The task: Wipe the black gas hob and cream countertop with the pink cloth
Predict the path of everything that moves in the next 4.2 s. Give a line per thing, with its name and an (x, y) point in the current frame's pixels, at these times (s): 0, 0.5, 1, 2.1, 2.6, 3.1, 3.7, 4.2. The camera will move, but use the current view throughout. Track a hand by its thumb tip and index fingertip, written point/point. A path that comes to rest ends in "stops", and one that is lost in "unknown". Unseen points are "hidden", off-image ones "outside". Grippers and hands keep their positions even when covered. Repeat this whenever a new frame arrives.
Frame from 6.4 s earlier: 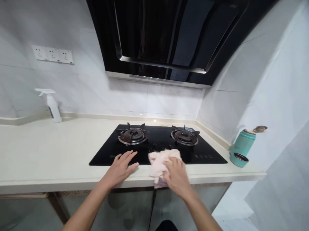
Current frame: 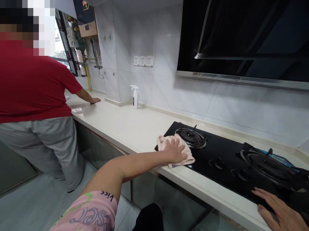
pink cloth: (175, 150) (196, 177) (125, 138) (231, 205) (137, 151) (143, 156) (225, 198) (228, 204)
left hand: (189, 156)/(185, 147) (212, 196)/(212, 176) (133, 137)/(131, 130) (235, 221)/(246, 208) (139, 155)/(139, 142) (143, 159)/(144, 148) (237, 228)/(239, 203) (176, 152)/(179, 148)
right hand: (259, 205)/(251, 193) (258, 204)/(251, 191) (258, 202)/(254, 190) (259, 202)/(255, 190) (257, 200)/(253, 189) (257, 196)/(252, 186) (245, 208)/(239, 190) (205, 191)/(208, 180)

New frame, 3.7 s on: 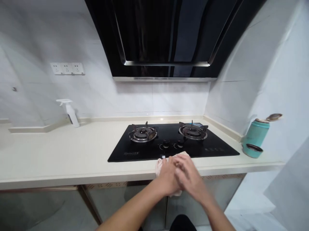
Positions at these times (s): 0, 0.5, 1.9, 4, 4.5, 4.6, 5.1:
pink cloth: (171, 170) (174, 173) (222, 150) hidden hidden (168, 140) (160, 145)
left hand: (183, 185)/(182, 167) (129, 156)/(133, 151) (120, 157)/(121, 154) stops
right hand: (178, 169)/(174, 159) (160, 175)/(159, 165) (212, 139)/(214, 139) unknown

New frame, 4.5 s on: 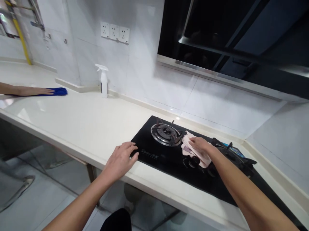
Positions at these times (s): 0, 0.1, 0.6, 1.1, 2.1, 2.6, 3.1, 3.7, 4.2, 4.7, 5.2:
pink cloth: hidden (192, 152) (183, 155) (156, 169) (184, 154) hidden hidden (196, 146) (206, 153) (211, 154) (197, 150)

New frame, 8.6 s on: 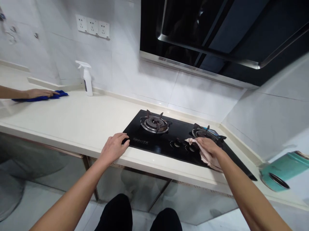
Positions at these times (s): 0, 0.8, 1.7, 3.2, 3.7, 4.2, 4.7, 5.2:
pink cloth: hidden (162, 155) (247, 182) (172, 175) (156, 170) (62, 149) (118, 156) (182, 172)
left hand: (128, 141)/(130, 139) (130, 139)/(129, 138) (130, 140)/(128, 137) (192, 185)/(188, 165) (162, 180)/(167, 165) (75, 156)/(75, 138) (129, 169)/(129, 153) (194, 186)/(198, 171)

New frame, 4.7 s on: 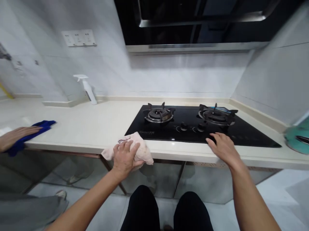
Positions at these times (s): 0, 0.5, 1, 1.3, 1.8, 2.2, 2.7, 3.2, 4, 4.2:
pink cloth: (129, 150) (193, 153) (141, 150) (93, 148) (134, 150) (179, 152) (196, 157) (234, 156) (239, 136) (234, 142)
left hand: (141, 159)/(138, 145) (207, 163)/(209, 149) (146, 158)/(151, 146) (101, 148)/(103, 136) (145, 155)/(142, 142) (197, 165)/(194, 145) (185, 152)/(189, 143) (157, 133)/(156, 128) (160, 139)/(158, 130) (161, 139)/(158, 131)
right hand: (209, 139)/(211, 134) (211, 137)/(209, 134) (208, 138)/(208, 134) (208, 138)/(209, 134) (208, 138)/(208, 134) (224, 137)/(216, 135) (193, 151)/(190, 144) (237, 151)/(232, 147) (226, 126)/(234, 127) (224, 133)/(225, 131)

